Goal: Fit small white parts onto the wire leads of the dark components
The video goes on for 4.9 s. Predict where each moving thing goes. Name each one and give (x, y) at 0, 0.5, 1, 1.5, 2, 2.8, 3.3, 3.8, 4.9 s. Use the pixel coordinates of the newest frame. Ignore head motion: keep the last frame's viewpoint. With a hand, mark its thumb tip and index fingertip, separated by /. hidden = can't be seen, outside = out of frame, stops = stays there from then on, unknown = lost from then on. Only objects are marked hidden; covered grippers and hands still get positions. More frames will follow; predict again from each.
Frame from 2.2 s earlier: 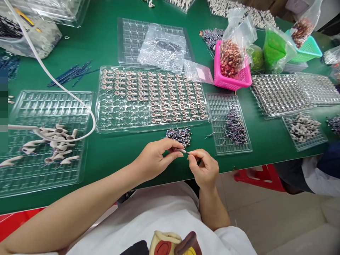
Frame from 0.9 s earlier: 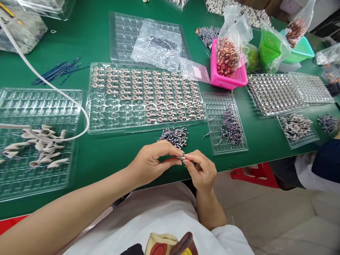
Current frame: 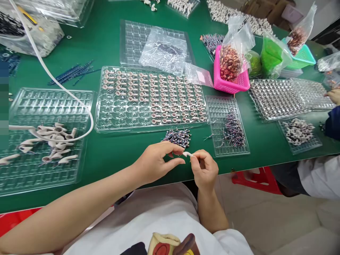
white earbud shell: (187, 154) (184, 155) (97, 136) (52, 139) (171, 164) (177, 165) (142, 160) hidden hidden
left hand: (183, 160)/(184, 153) (177, 155)/(181, 158) (89, 141)/(99, 142) (53, 138)/(57, 142) (165, 165)/(166, 170) (170, 162)/(171, 164) (137, 163)/(142, 159) (81, 132)/(80, 122) (137, 101)/(136, 105)
right hand: (193, 157)/(192, 160) (191, 156)/(190, 160) (189, 158)/(187, 157) (189, 160)/(186, 159) (179, 170)/(178, 164) (181, 167)/(180, 166) (181, 171)/(178, 165) (180, 169)/(177, 165) (183, 166)/(178, 164)

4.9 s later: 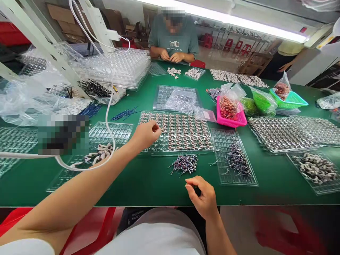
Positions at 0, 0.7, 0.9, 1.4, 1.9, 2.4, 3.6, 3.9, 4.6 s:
white earbud shell: (155, 128) (177, 158) (176, 160) (176, 162) (176, 167) (175, 173) hidden hidden (182, 168)
dark component with wire leads: hidden hidden (188, 173) (195, 175) (186, 179) (186, 179) (190, 178) (189, 178) (193, 175)
left hand: (160, 132)/(159, 134) (179, 160)/(179, 160) (178, 161)/(178, 160) (176, 164)/(180, 166) (182, 180)/(184, 179) (185, 177)/(182, 182) (182, 174)/(181, 179) (181, 173)/(180, 178) (181, 169)/(187, 168)
right hand: (189, 186)/(186, 183) (195, 176)/(193, 176) (192, 174)/(191, 175) (201, 179)/(198, 179) (191, 183)/(189, 183) (189, 183)/(188, 180) (195, 181)/(194, 184) (196, 181)/(195, 184) (198, 180)/(197, 181)

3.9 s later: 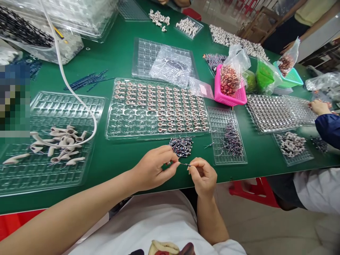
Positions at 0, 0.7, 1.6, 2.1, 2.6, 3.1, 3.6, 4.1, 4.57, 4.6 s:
white earbud shell: hidden (177, 153) (177, 157) (178, 159) (181, 162) (182, 164) (182, 164) (179, 160) (34, 142) (34, 142)
left hand: (176, 162)/(175, 167) (176, 156)/(182, 154) (175, 158)/(180, 157) (178, 160)/(182, 159) (179, 163)/(185, 160) (182, 165)/(188, 164) (183, 167)/(187, 163) (171, 159)/(174, 160) (55, 132)/(53, 122) (65, 129)/(63, 119)
right hand: (192, 166)/(191, 169) (194, 165)/(194, 167) (190, 165)/(190, 167) (187, 166)/(186, 167) (186, 166)/(185, 167) stops

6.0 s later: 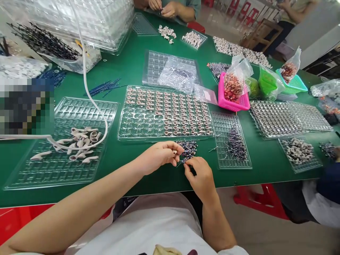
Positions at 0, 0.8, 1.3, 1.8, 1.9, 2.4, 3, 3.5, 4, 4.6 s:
white earbud shell: (175, 152) hidden hidden hidden hidden (168, 152) (178, 158) (181, 160) stops
dark component with wire leads: (183, 162) (185, 165) (186, 166) (188, 166) (189, 166) (194, 163) (193, 163) (192, 164) (191, 163) (191, 161)
left hand: (177, 156)/(182, 152) (185, 163)/(178, 169) (188, 163)/(178, 170) (187, 163)/(178, 168) (185, 162)/(177, 166) (173, 156)/(180, 150) (185, 160)/(184, 158) (186, 164)/(186, 160) (186, 165)/(185, 160) (186, 163)/(183, 159)
right hand: (187, 164)/(185, 165) (189, 169)/(188, 166) (190, 169)/(189, 168) (194, 169)/(193, 169) (195, 169)/(194, 169) stops

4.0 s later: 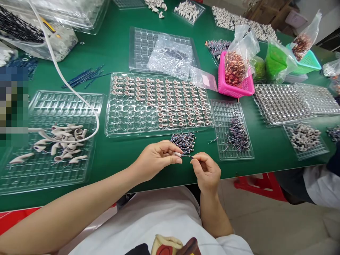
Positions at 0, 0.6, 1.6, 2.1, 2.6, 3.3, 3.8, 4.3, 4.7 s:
white earbud shell: (177, 154) (177, 153) (180, 155) (179, 157) (182, 161) (182, 162) (186, 157) (104, 131) (90, 112)
left hand: (183, 160)/(182, 155) (183, 158)/(180, 153) (182, 159)/(182, 154) (182, 160)/(183, 155) (183, 163)/(186, 158) (184, 165)/(187, 159) (181, 159)/(183, 158) (92, 135)/(99, 132) (95, 112)/(97, 105)
right hand: (193, 160)/(192, 161) (193, 160)/(192, 161) (189, 162)/(187, 161) (186, 162)/(184, 161) (186, 165)/(185, 161) (186, 165)/(185, 164) (191, 160)/(190, 164) (190, 163)/(187, 164) (189, 163)/(186, 165)

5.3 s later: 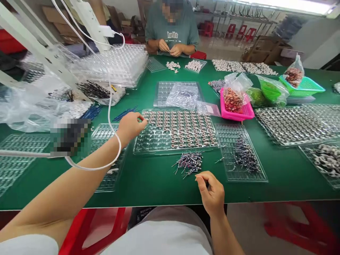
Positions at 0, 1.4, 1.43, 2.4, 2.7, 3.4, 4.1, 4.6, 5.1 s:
white earbud shell: (144, 120) (181, 165) (180, 166) (180, 170) (180, 170) (180, 168) (177, 162) (187, 167) (189, 169)
dark component with wire leads: hidden (190, 172) (191, 173) (192, 174) (191, 175) (194, 176) (198, 174) stops
left hand: (147, 122)/(145, 124) (189, 173)/(189, 169) (189, 175)/(189, 171) (188, 173)/(187, 177) (188, 174)/(187, 177) (190, 174)/(186, 178) (184, 166)/(184, 169) (188, 168)/(193, 171) (188, 170)/(195, 169)
right hand: (199, 178)/(196, 180) (194, 176)/(191, 174) (194, 176)/(191, 174) (195, 179)/(195, 175) (194, 179)/(193, 176) (200, 179)/(197, 177) (205, 176)/(202, 177) (204, 177)/(202, 176) (201, 177)/(199, 177)

